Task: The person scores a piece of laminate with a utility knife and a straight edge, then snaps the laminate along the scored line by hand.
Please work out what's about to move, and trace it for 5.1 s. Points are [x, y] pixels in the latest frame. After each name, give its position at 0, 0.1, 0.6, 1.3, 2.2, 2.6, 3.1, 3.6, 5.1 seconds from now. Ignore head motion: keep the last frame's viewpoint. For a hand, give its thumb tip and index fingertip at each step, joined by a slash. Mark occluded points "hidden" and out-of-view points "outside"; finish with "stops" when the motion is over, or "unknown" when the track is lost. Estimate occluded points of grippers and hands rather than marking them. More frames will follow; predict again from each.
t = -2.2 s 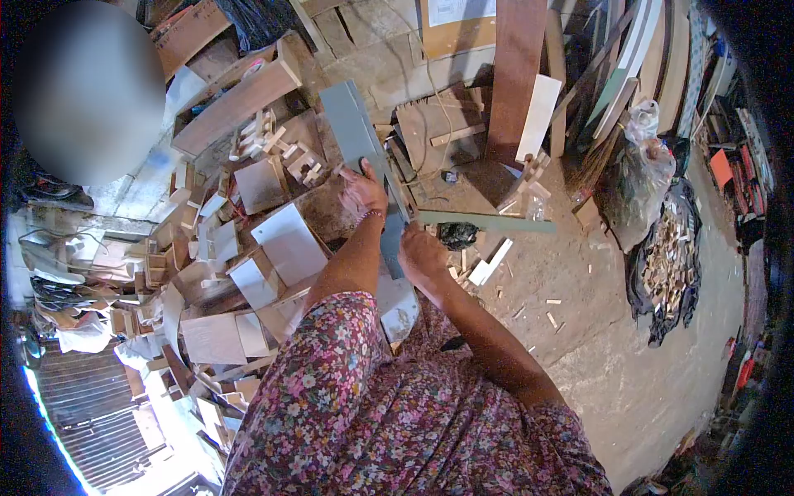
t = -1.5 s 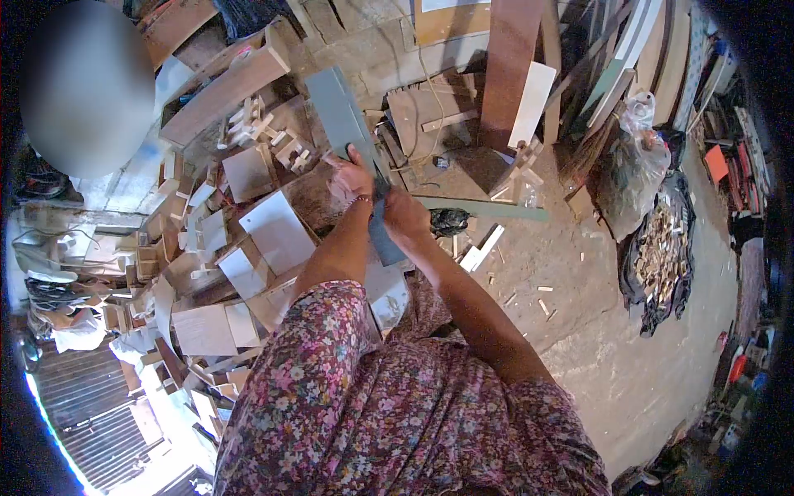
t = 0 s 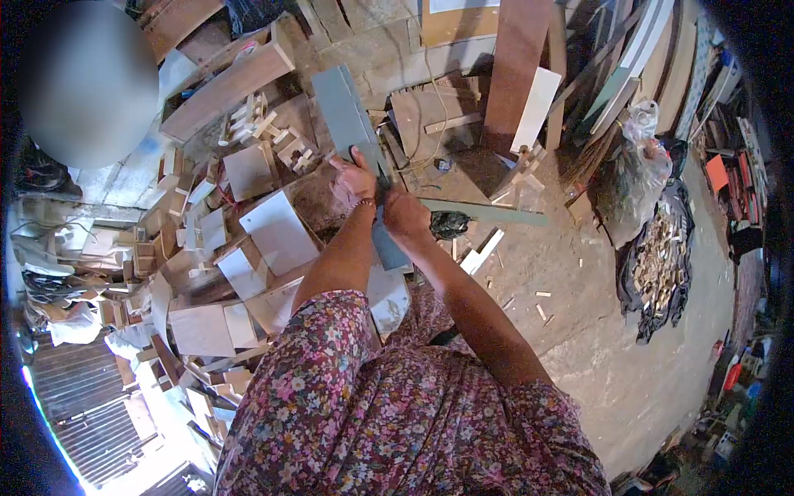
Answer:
grey-green laminate board: [356, 155] [358, 155] [357, 155] [357, 155] [364, 158] [365, 156] [364, 159] [364, 156] [361, 178]
hand saw: [385, 177] [384, 173] [383, 174] [393, 182] [392, 185] [387, 178] [394, 200] [381, 172] [389, 190]
left hand: [359, 148]/[333, 161] [356, 147]/[330, 161] [355, 150]/[328, 162] [357, 149]/[332, 161] [356, 151]/[331, 160] [352, 153]/[337, 162] [351, 153]/[339, 163] [350, 150]/[336, 160] [375, 210]/[359, 193]
right hand: [392, 195]/[398, 199] [390, 191]/[396, 193] [386, 190]/[392, 187] [398, 214]/[408, 213] [393, 214]/[402, 213] [384, 200]/[395, 195] [404, 227]/[415, 228] [383, 191]/[392, 191] [388, 204]/[402, 210]

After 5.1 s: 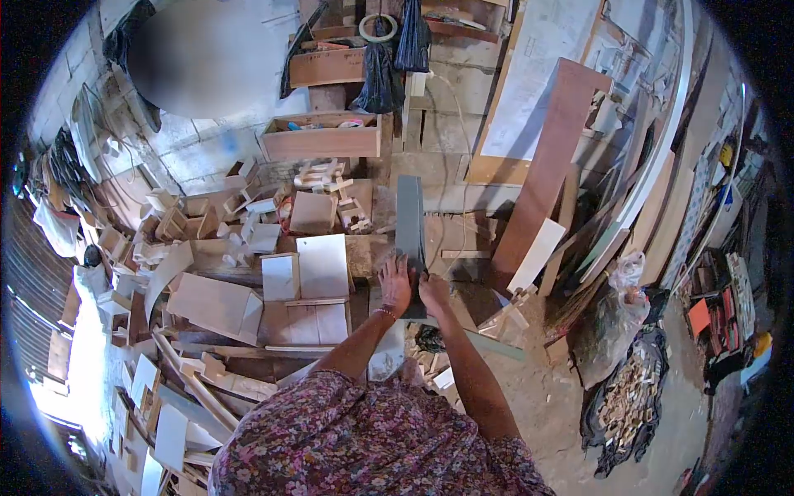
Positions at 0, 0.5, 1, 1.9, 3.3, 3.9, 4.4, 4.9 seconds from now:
grey-green laminate board: [409, 246] [408, 232] [408, 222] stops
hand saw: [423, 263] [420, 256] [420, 260] [421, 256] [419, 237] [425, 246] [424, 253] [422, 238]
left hand: [411, 271]/[404, 256] [404, 264]/[399, 246] [404, 269]/[398, 251] [406, 234]/[386, 225] [408, 233]/[389, 232] stops
right hand: [420, 272]/[425, 282] [413, 268]/[421, 272] [413, 276]/[418, 278] [421, 274]/[429, 279] [419, 247]/[421, 255] [426, 264]/[429, 270] [426, 273]/[430, 280] [420, 246]/[423, 255]

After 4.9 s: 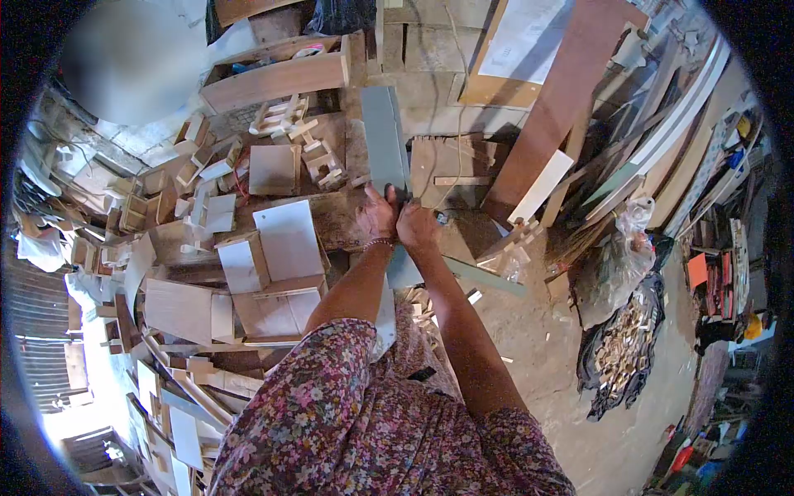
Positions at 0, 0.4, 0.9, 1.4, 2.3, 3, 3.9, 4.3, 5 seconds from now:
hand saw: [408, 193] [414, 210] [419, 217] [414, 199] [422, 226] [420, 217] [414, 191] [424, 215] [423, 208]
right hand: [406, 205]/[411, 214] [418, 236]/[419, 238] [422, 244]/[427, 250] [413, 215]/[416, 217] [424, 259]/[428, 262] [425, 242]/[426, 250] [414, 206]/[418, 207] [427, 240]/[429, 245] [427, 228]/[427, 238]

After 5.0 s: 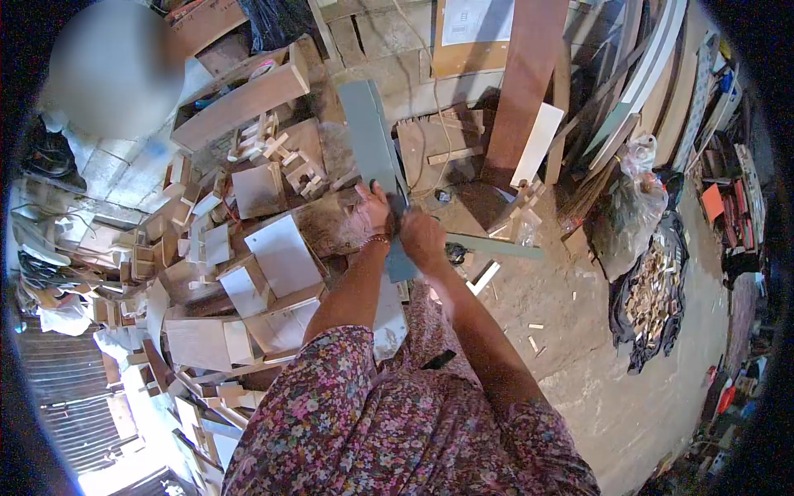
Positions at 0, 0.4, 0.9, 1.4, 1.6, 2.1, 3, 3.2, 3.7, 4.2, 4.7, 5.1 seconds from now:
hand saw: [402, 197] [408, 213] [406, 218] [400, 199] [403, 209] [405, 213] [405, 186] [409, 214] stops
right hand: [409, 217]/[414, 226] [413, 241]/[419, 245] [407, 246]/[417, 252] [402, 221]/[408, 218] [411, 239]/[414, 240] [408, 239]/[417, 242] [401, 200]/[408, 204] [407, 239]/[416, 243] [412, 234]/[422, 241] [414, 237]/[424, 238] [412, 240]/[426, 239] [413, 247]/[425, 239]

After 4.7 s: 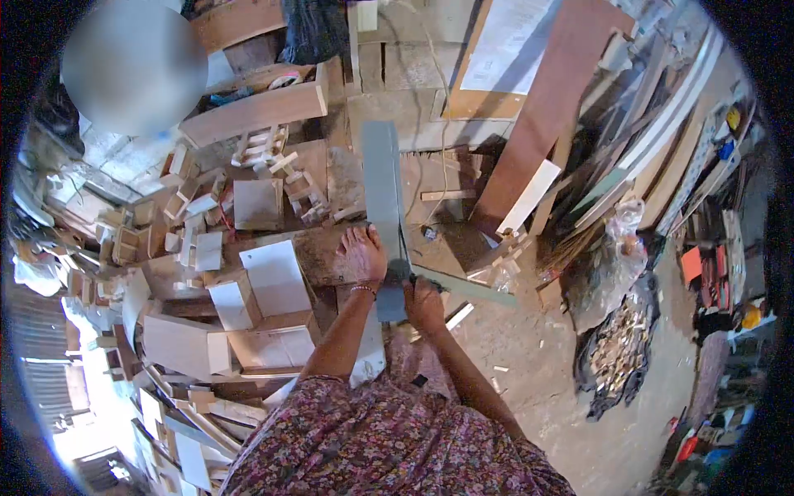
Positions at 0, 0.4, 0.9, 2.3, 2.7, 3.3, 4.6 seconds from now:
grey-green laminate board: [387, 215] [382, 220] [384, 218] [379, 201] [380, 207] [379, 202] [388, 213]
left hand: [373, 229]/[363, 232] [371, 227]/[363, 227] [353, 220]/[354, 219] [383, 247]/[363, 227] [380, 242]/[357, 227] [380, 222]/[356, 208] [382, 207]/[360, 202]

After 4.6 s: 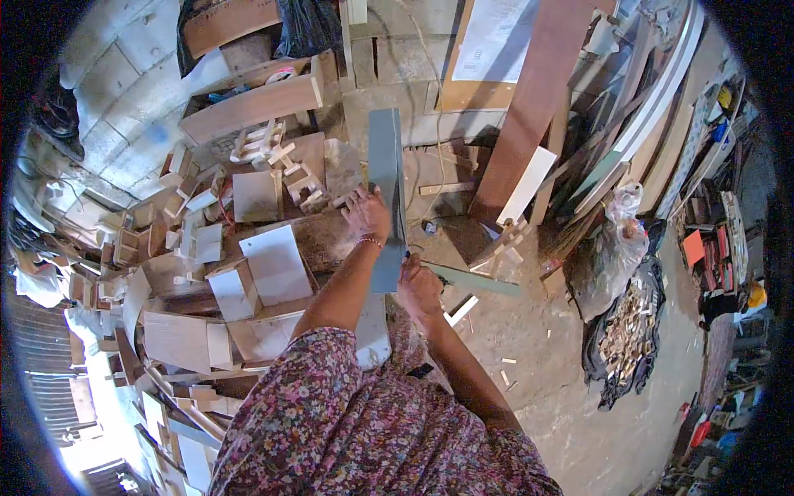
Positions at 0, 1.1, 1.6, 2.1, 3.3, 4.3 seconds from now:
hand saw: [404, 236] [403, 233] [399, 236] [400, 224] [397, 219] [399, 226]
right hand: [405, 262]/[413, 268] [405, 258]/[415, 260] [401, 259]/[408, 265] [403, 246]/[411, 251] [402, 237]/[405, 245] [404, 248]/[409, 252]

